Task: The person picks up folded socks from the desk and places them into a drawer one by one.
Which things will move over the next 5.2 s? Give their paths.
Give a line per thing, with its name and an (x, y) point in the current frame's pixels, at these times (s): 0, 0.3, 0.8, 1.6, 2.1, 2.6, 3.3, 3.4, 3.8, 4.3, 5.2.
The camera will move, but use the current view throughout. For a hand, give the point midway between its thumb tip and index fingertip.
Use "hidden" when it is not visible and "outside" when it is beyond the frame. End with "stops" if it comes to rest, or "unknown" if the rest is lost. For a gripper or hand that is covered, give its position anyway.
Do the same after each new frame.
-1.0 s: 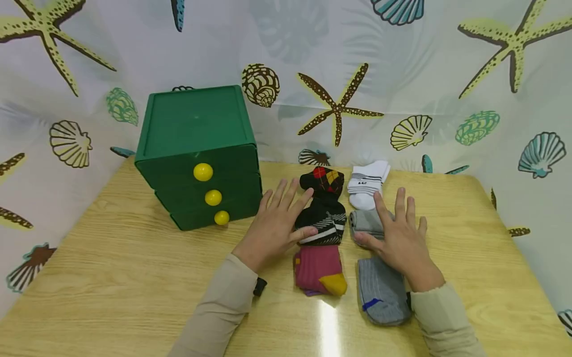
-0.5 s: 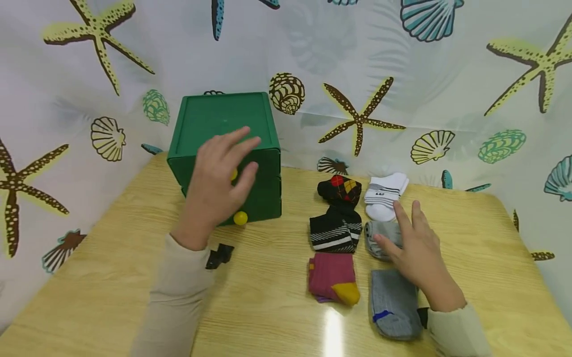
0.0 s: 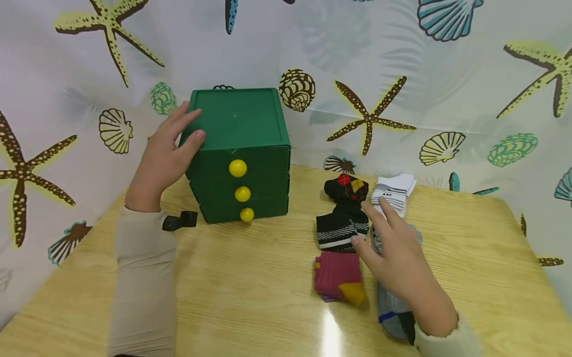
green drawer with yellow knob: (238, 166) (238, 166) (238, 166) (238, 166) (238, 167) (239, 170) (239, 174) (239, 175) (239, 177) (238, 180) (238, 186)
right hand: (334, 215) (290, 206) (240, 173) (225, 168) (225, 171) (225, 174) (225, 180) (225, 182) (225, 184) (225, 187) (224, 195)

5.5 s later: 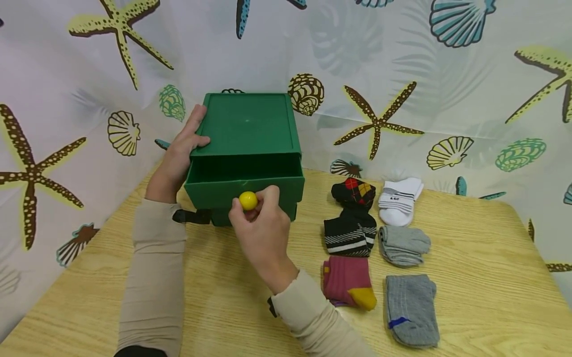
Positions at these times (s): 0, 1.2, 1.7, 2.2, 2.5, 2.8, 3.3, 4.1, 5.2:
folded plain gray socks: (404, 245) (404, 245) (404, 245) (404, 245) (404, 245) (404, 247) (401, 255) (408, 233) (320, 169)
right hand: (234, 200) (239, 217) (325, 211) (379, 222) (380, 225) (379, 228) (381, 239) (390, 218) (314, 156)

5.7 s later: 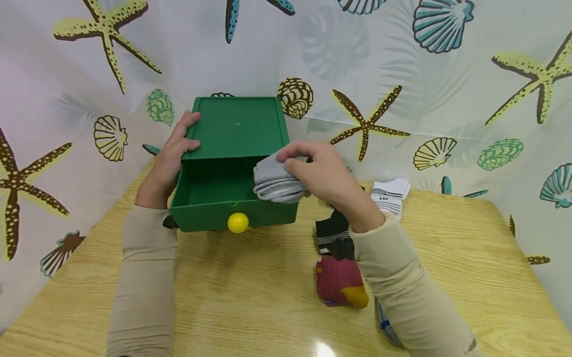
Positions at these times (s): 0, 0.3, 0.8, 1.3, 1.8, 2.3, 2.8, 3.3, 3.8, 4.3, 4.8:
folded plain gray socks: (280, 179) (246, 179) (215, 188) stops
black socks with white stripes: (333, 233) (333, 233) (333, 233) (333, 233) (333, 233) (333, 233) (339, 235) (341, 234) (344, 233) (343, 232) (346, 185)
right hand: (268, 164) (240, 168) (218, 187) (215, 186) (266, 159) (320, 195) (323, 222) (327, 221) (334, 218) (333, 220) (337, 177)

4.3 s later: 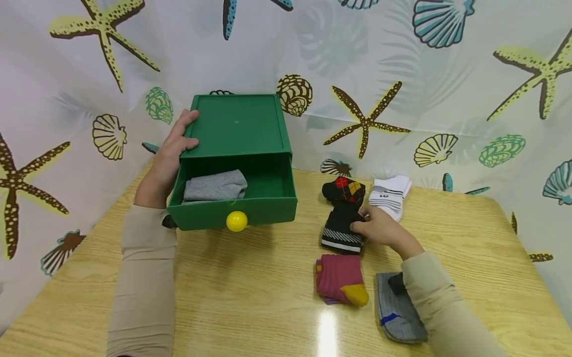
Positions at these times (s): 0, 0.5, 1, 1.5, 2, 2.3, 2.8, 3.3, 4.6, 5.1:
green drawer with yellow knob: (234, 199) (234, 199) (234, 199) (234, 199) (234, 199) (234, 199) (234, 199) (234, 199) (236, 194) (236, 185)
black socks with white stripes: (343, 230) (345, 183) (279, 155) (251, 171) (256, 181) (253, 181) (244, 178) (249, 181) stops
right hand: (333, 218) (336, 174) (282, 145) (251, 161) (260, 172) (260, 169) (228, 189) (226, 194) (224, 209) (225, 195)

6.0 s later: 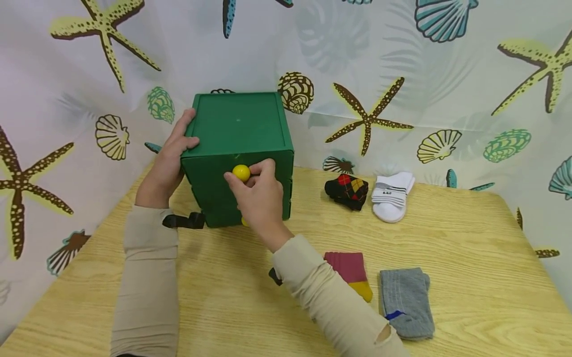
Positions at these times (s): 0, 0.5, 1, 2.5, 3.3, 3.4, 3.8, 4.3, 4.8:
green drawer with yellow knob: (232, 195) (232, 195) (244, 195) (244, 210) (245, 215) (246, 216) (246, 221) stops
right hand: (228, 173) (232, 193) (233, 195) (233, 214) (234, 221) (234, 223) (235, 232) (259, 238) (329, 182)

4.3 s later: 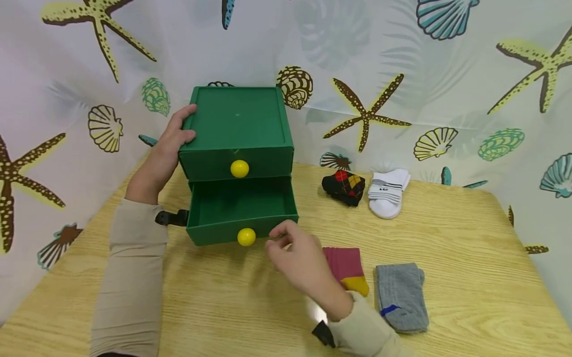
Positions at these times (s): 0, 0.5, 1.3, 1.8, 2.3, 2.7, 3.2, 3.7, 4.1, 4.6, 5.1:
black, red and yellow argyle socks: (344, 186) (344, 186) (335, 189) (331, 178) (306, 181) (273, 200) (235, 208) (218, 208) (223, 208) stops
right hand: (257, 233) (326, 178) (322, 177) (319, 171) (297, 173) (265, 184) (229, 193) (215, 201) (230, 193) (327, 160) (372, 180)

